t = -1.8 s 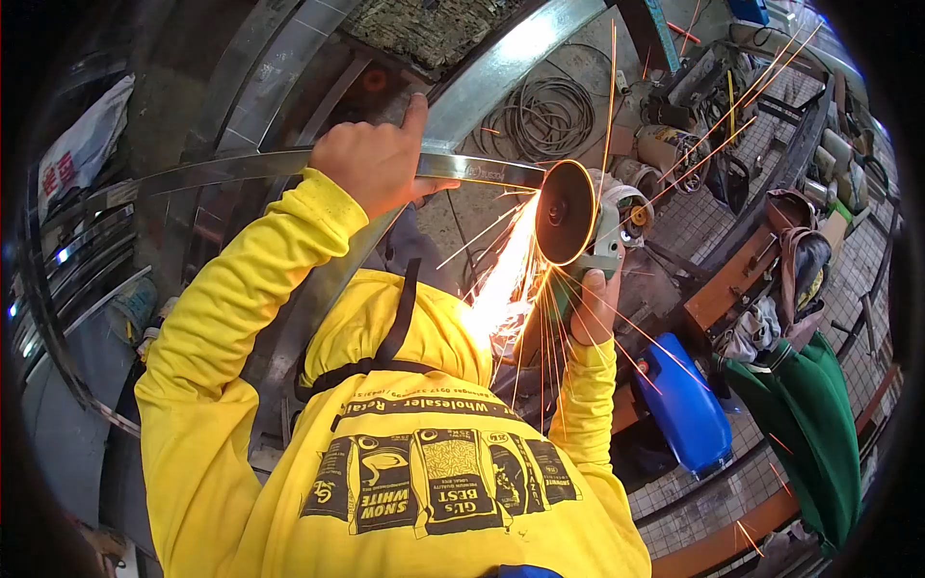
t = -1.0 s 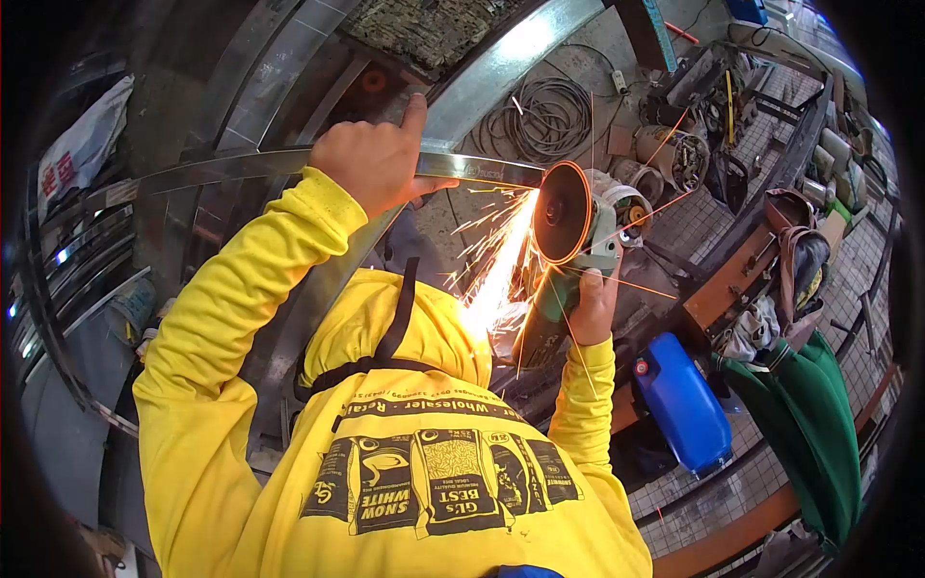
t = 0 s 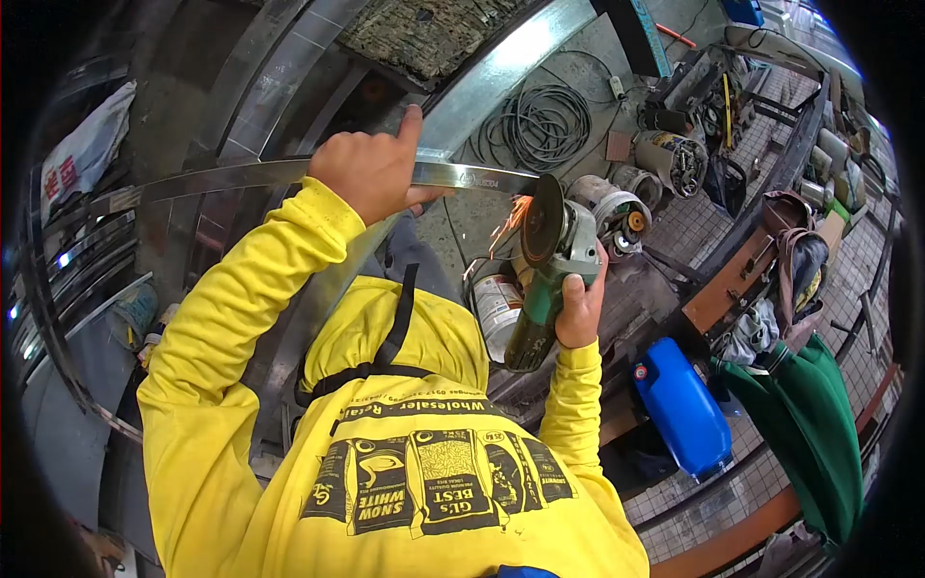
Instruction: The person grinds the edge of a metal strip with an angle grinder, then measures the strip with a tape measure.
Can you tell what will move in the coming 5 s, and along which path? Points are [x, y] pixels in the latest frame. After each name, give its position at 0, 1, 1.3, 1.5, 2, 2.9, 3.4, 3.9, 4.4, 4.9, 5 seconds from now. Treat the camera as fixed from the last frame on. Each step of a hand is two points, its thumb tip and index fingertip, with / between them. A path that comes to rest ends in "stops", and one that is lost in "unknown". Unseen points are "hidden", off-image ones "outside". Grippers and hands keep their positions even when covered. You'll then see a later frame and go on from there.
long shiny metal strip: [289, 171] [311, 177] [322, 171] [321, 153] [309, 158] [288, 152] [163, 273] [150, 466] [255, 527] [286, 515] [290, 512]
green angle grinder: [549, 275] [541, 330] [549, 299] [532, 317] [539, 284] [556, 257] [605, 349] outside outside outside outside
left hand: [439, 199]/[410, 108] [447, 197]/[409, 129] [451, 201]/[416, 141] [440, 187]/[381, 155] [460, 183]/[407, 134] [459, 176]/[403, 130] [294, 227]/[232, 200] [129, 423]/[133, 414] [209, 496]/[219, 489] [233, 491]/[252, 485] [240, 488]/[256, 483]
right hand: [578, 278]/[584, 233] [547, 314]/[570, 274] [560, 282]/[575, 241] [540, 301]/[558, 258] [556, 269]/[564, 232] [579, 234]/[586, 196] [652, 358]/[601, 275] unknown

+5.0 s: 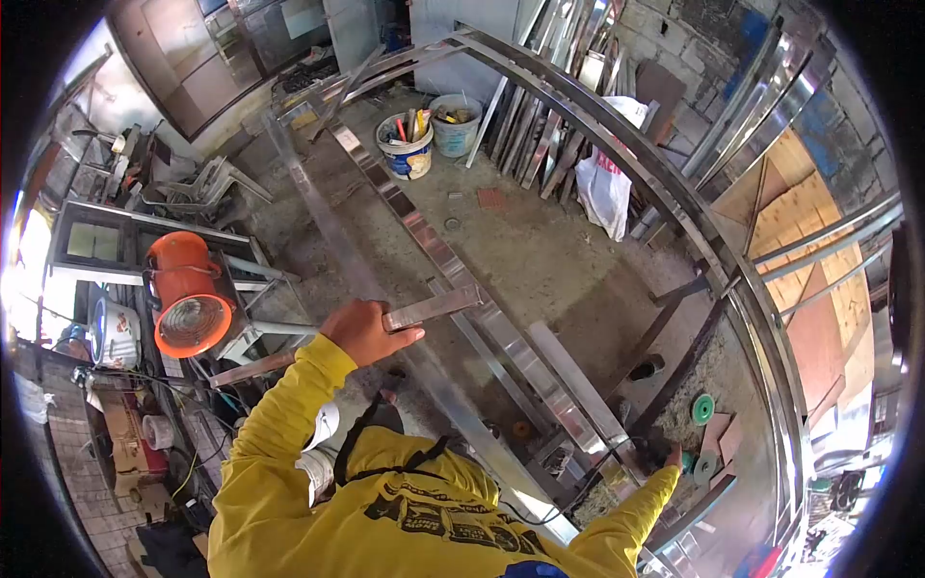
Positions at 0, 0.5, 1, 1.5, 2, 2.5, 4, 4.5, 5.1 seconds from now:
long shiny metal strip: [335, 338] [356, 173] [410, 98] [409, 97] [421, 104] [425, 107] [428, 118] [432, 130] [386, 102]
left hand: [416, 332]/[388, 327] [419, 139]/[407, 147] [325, 82]/[315, 87] [320, 87]/[314, 80] [310, 106]/[311, 96] [305, 112]/[307, 103] [307, 115]/[308, 104] [307, 116]/[308, 104] [317, 104]/[323, 99]
right hand: [673, 448]/[667, 454] [292, 255]/[313, 226] [413, 91]/[402, 102] [410, 92]/[399, 101] [426, 96]/[416, 105] [432, 99]/[420, 108] [445, 98]/[433, 108] [451, 100]/[439, 110] [385, 91]/[394, 100]

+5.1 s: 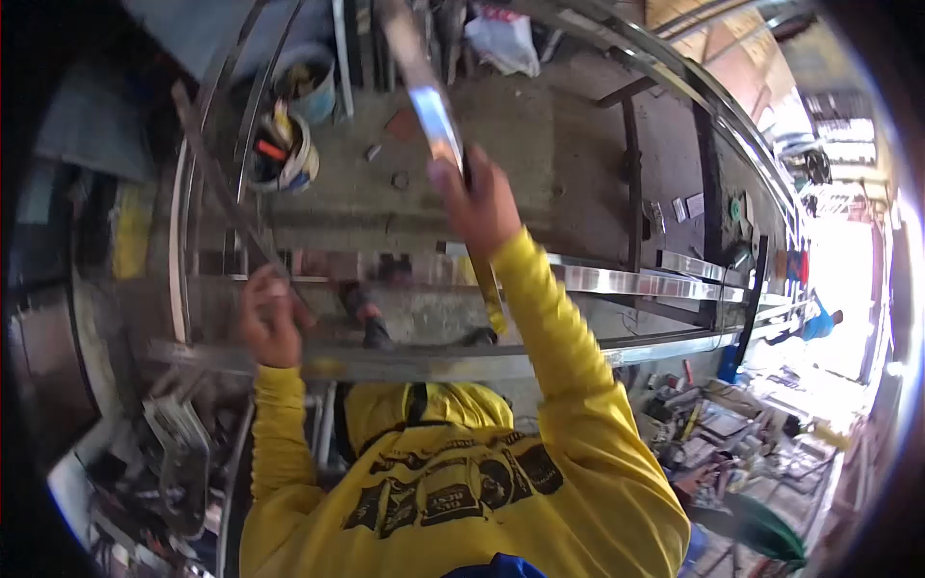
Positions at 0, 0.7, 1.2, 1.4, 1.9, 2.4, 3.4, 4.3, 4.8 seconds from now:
long shiny metal strip: [462, 188] [752, 355] [736, 295] [723, 295] [727, 291] [729, 294] [731, 326] stops
green angle grinder: [739, 253] [739, 253] [739, 253] [739, 253] [732, 249] [770, 305] [705, 429] [711, 434] [705, 423]
left hand: [282, 290]/[267, 267] [779, 370]/[773, 360] [734, 321]/[730, 304] [718, 321]/[716, 301] [724, 311]/[717, 294] [724, 318]/[719, 298] [717, 360]/[725, 339] [708, 436]/[704, 437] [720, 375]/[726, 365]
right hand: [439, 169]/[454, 170] [706, 364]/[705, 352] [734, 382]/[728, 381] [748, 339]/[741, 340] [734, 241]/[730, 249] [769, 307]/[768, 302] [706, 425]/[708, 424] [720, 453]/[715, 426] [720, 430]/[707, 419]

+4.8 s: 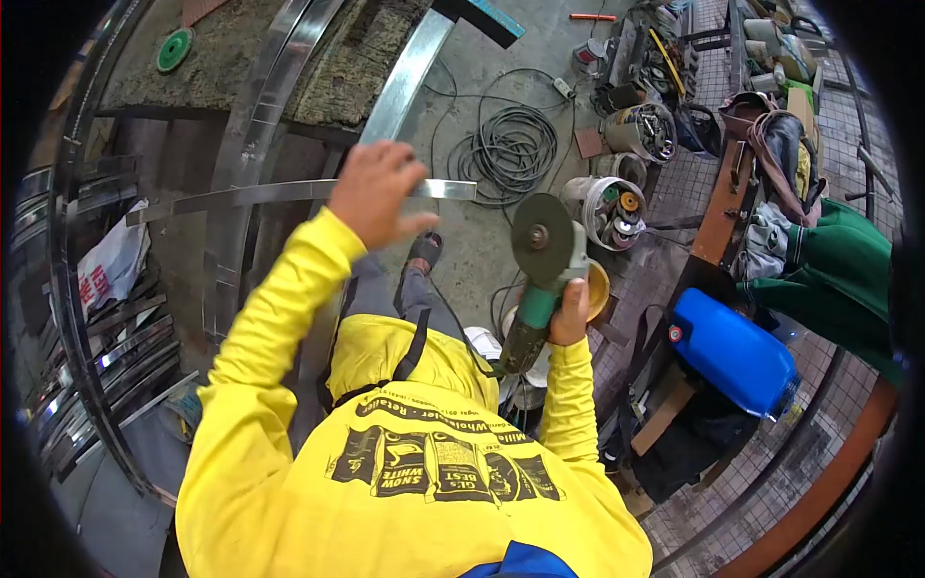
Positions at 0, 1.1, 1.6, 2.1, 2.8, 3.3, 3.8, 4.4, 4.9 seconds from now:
green angle grinder: [539, 293] [496, 272] [492, 274] [493, 274] [491, 273] [490, 272] [490, 268] stops
left hand: [431, 215]/[418, 178] [414, 200]/[398, 171] stops
right hand: [586, 283]/[560, 248] [515, 272]/[524, 236] [511, 275]/[520, 237] [509, 274]/[521, 239] [508, 277]/[521, 237] [508, 273]/[522, 236] [509, 272]/[524, 235] [513, 271]/[525, 234] [514, 266]/[528, 227]

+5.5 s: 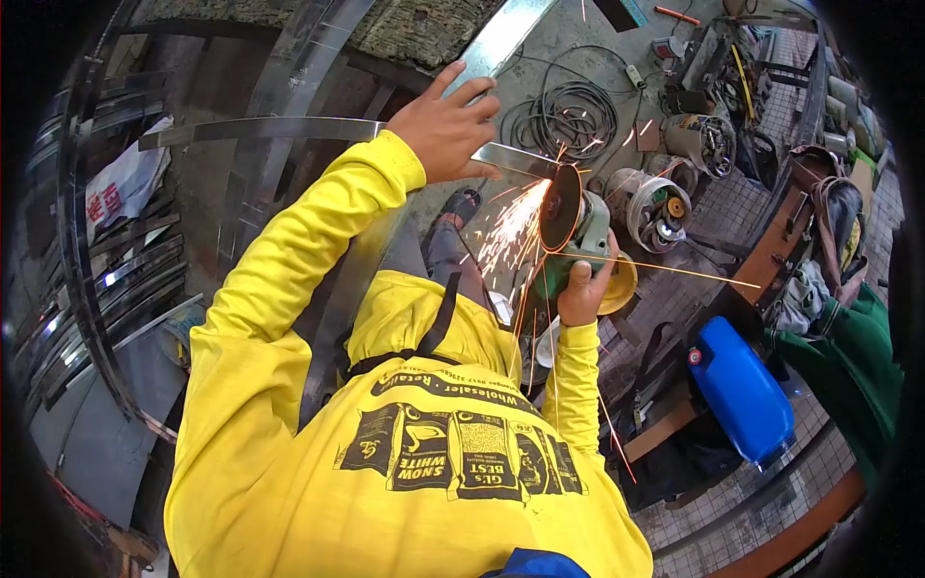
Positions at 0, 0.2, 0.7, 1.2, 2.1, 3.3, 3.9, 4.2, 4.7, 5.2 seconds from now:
long shiny metal strip: [344, 130] [344, 130] [344, 130] [343, 129] [341, 130] [366, 140] [358, 141] [354, 139] stops

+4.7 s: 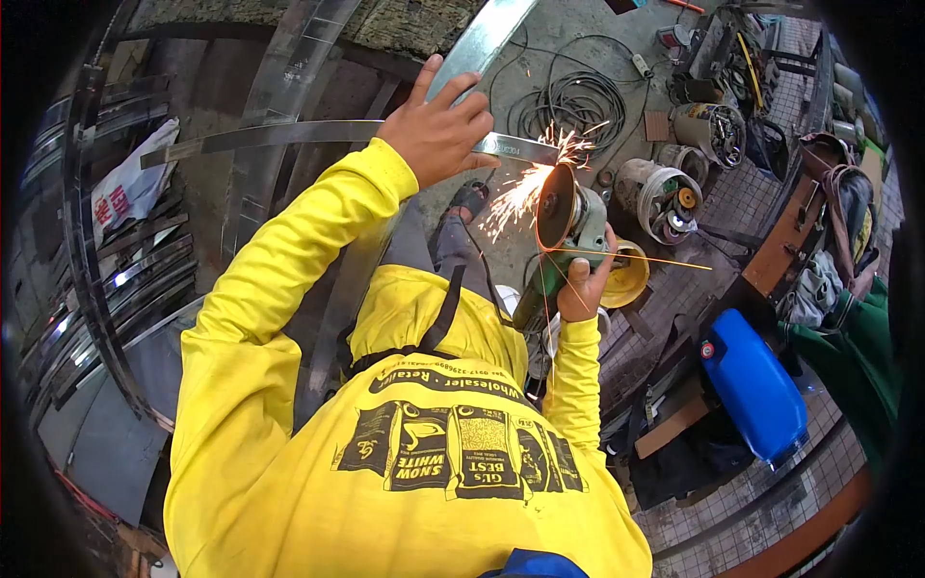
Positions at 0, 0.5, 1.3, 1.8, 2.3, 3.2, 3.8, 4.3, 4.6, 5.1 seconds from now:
long shiny metal strip: [345, 131] [343, 131] [343, 130] [341, 131] [339, 131] [339, 131] [338, 130] [353, 133] [366, 132] [363, 135]
green angle grinder: [556, 251] [560, 248] [562, 244] [564, 241] [566, 237] [569, 235] [569, 232] [576, 252] [568, 262] [561, 260]
right hand: [585, 267]/[598, 222] [586, 265]/[600, 217] [587, 262]/[601, 216] [591, 259]/[609, 210] [591, 256]/[609, 209] [596, 251]/[611, 205] [597, 247]/[612, 201] [613, 267]/[617, 217] [601, 275]/[607, 228] [592, 269]/[598, 222]

